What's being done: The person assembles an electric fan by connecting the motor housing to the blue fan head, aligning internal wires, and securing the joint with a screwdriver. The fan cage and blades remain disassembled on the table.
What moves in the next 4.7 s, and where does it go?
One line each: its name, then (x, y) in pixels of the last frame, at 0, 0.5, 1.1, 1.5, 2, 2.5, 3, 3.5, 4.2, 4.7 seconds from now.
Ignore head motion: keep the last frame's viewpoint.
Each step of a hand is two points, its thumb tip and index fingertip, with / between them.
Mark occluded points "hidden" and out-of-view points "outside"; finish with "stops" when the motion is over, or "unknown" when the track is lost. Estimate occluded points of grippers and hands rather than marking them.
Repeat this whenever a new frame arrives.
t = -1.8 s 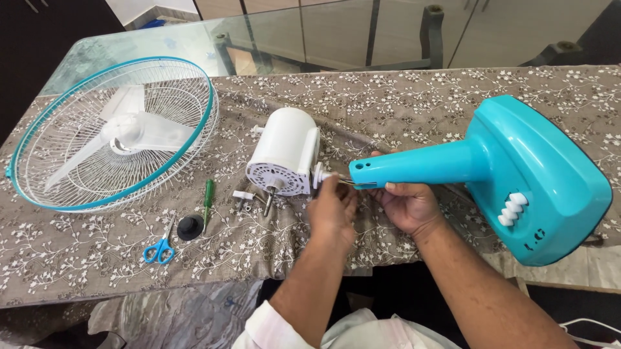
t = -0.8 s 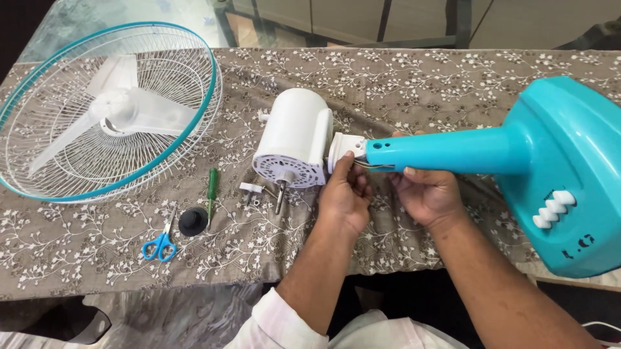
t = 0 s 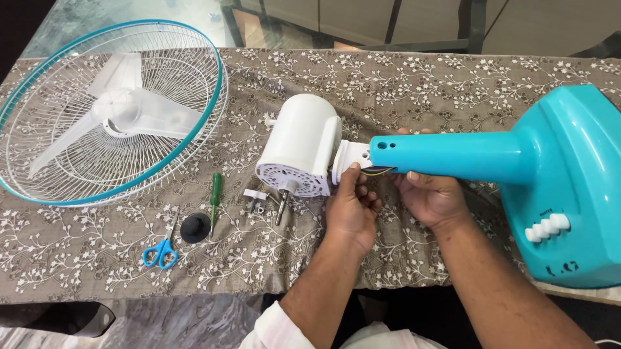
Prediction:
left hand: (355, 165)/(360, 179) (366, 165)/(365, 172) (372, 169)/(368, 174) (373, 175)/(369, 175) (373, 170)/(371, 168) (370, 168)/(370, 173) (372, 175)/(373, 174) (371, 174)/(370, 171) (361, 162)/(365, 166) (364, 165)/(368, 174)
right hand: (411, 176)/(420, 134) (410, 174)/(417, 134) (418, 172)/(407, 137) (455, 151)/(419, 149) (450, 159)/(405, 151) (456, 163)/(401, 155) (444, 160)/(402, 156) (456, 165)/(401, 154) (457, 164)/(405, 151) (449, 164)/(401, 153)

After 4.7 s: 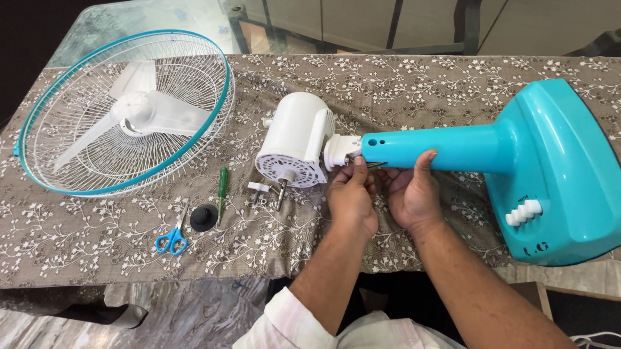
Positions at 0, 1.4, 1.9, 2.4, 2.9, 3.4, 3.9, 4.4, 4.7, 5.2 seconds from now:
blue fan base with stand: (519, 160) (502, 158) (497, 156) (499, 156) (501, 158) (508, 160) (516, 150) (515, 152) (508, 159) (508, 159)
white fan motor housing: (296, 141) (299, 143) (300, 142) (298, 140) (299, 140) (302, 143) (314, 148) stops
left hand: (360, 158)/(364, 166) (348, 158)/(353, 160) (346, 160)/(361, 166) (360, 166)/(366, 177) (276, 163)/(275, 193) (297, 179)/(315, 198) (311, 192)/(331, 208) (330, 202)/(334, 217) (285, 208)/(283, 205) (251, 224)/(250, 207)
right hand: (437, 153)/(394, 146) (414, 145)/(386, 145) (410, 144)/(380, 146) (412, 145)/(375, 146) (418, 144)/(382, 144) (437, 145)/(387, 143) (451, 149)/(395, 142) (449, 147)/(395, 147) (417, 167)/(396, 177) (251, 278)/(245, 256)

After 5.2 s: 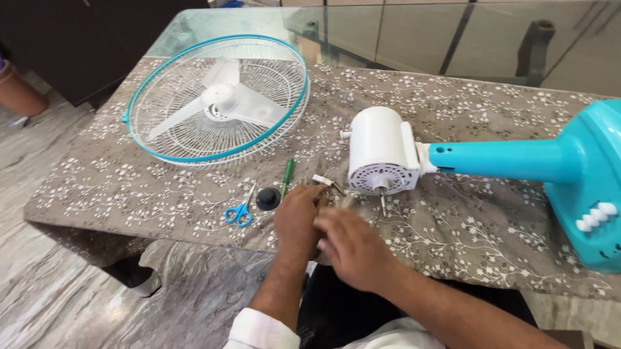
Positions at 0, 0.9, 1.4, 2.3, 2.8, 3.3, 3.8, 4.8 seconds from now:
blue fan base with stand: (577, 172) (577, 172) (577, 172) (594, 167) stops
left hand: (324, 199)/(325, 184) (321, 191)/(318, 189) (328, 177)/(324, 173) (348, 161)/(344, 162) stops
right hand: (323, 243)/(322, 222) (350, 218)/(331, 198) (410, 217)/(406, 210) (448, 146)/(450, 138) (450, 144)/(453, 139) (447, 144)/(451, 140) (444, 146)/(443, 140) (450, 167)/(455, 135)

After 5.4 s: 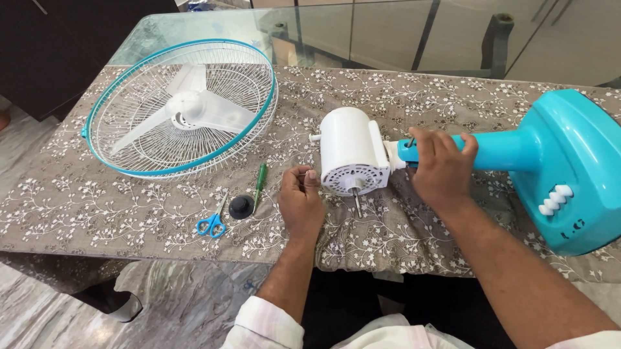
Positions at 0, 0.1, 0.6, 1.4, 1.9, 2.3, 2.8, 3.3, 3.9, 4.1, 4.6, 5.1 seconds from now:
blue fan base with stand: (543, 160) (542, 160) (543, 161) (546, 147) (540, 137) (527, 127) (524, 128) (529, 136) (531, 142) (536, 145) (538, 146) (542, 139)
long metal bolt: (411, 142) (412, 142) (413, 142) (414, 143) (426, 137) (434, 133) (445, 128) (439, 128) (432, 127) stops
left hand: (313, 171)/(310, 172) (313, 170)/(309, 171) (333, 203)/(340, 204) (387, 157)/(412, 179) (397, 162)/(410, 170) (398, 166)/(409, 168) (380, 167)/(405, 175) (380, 166)/(405, 177) (452, 200)/(426, 177) (409, 171)/(387, 112) (392, 170)/(382, 146) (390, 168)/(386, 139)
right hand: (421, 154)/(412, 130) (417, 158)/(411, 133) (405, 159)/(412, 137) (418, 142)/(421, 134) (449, 129)/(453, 121) (447, 132)/(451, 125) (445, 128)/(452, 125) (436, 129)/(442, 133) stops

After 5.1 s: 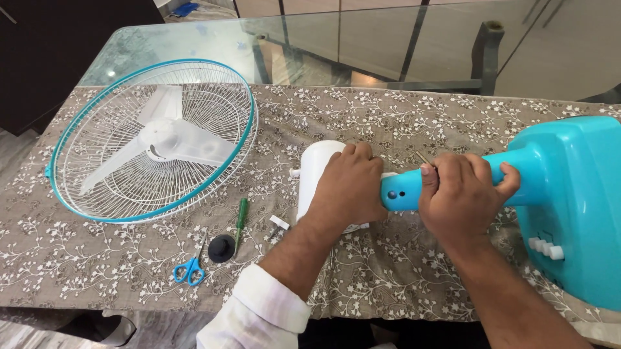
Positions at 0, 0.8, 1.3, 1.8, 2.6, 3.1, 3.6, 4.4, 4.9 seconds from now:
blue fan base with stand: (548, 191) (543, 185) (542, 186) (539, 183) (536, 192) (538, 183) (535, 177) stops
long metal bolt: (425, 160) hidden hidden hidden hidden hidden hidden hidden (410, 173)
right hand: (424, 164)/(436, 168) (425, 159)/(430, 161) (418, 189)/(415, 175) (418, 187)/(409, 166) (420, 194)/(412, 167) (421, 186)/(408, 161) (413, 189)/(407, 161) (419, 166)/(416, 158) (394, 176)/(398, 168)

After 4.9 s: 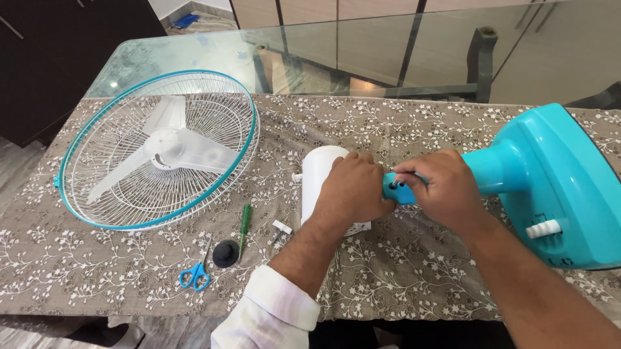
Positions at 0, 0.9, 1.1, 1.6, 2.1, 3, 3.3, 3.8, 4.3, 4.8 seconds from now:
long metal bolt: (411, 175) (432, 209) hidden hidden hidden hidden hidden (407, 261) (411, 272) (416, 288)
left hand: (389, 207)/(374, 180) (392, 208)/(375, 185) (394, 205)/(382, 180) (399, 203)/(393, 190) (386, 283)/(400, 273) (244, 255)/(237, 252) (247, 245)/(238, 245) (390, 254)/(402, 257) (407, 217)/(396, 193) (411, 226)/(397, 189)
right hand: (396, 178)/(400, 171) (411, 200)/(415, 195) (415, 231)/(419, 227) (402, 267)/(407, 260) (402, 273)/(409, 269) (402, 272)/(409, 268) (403, 271)/(409, 266) (413, 262)/(414, 254) (447, 259)/(447, 258) (380, 276)/(384, 266)

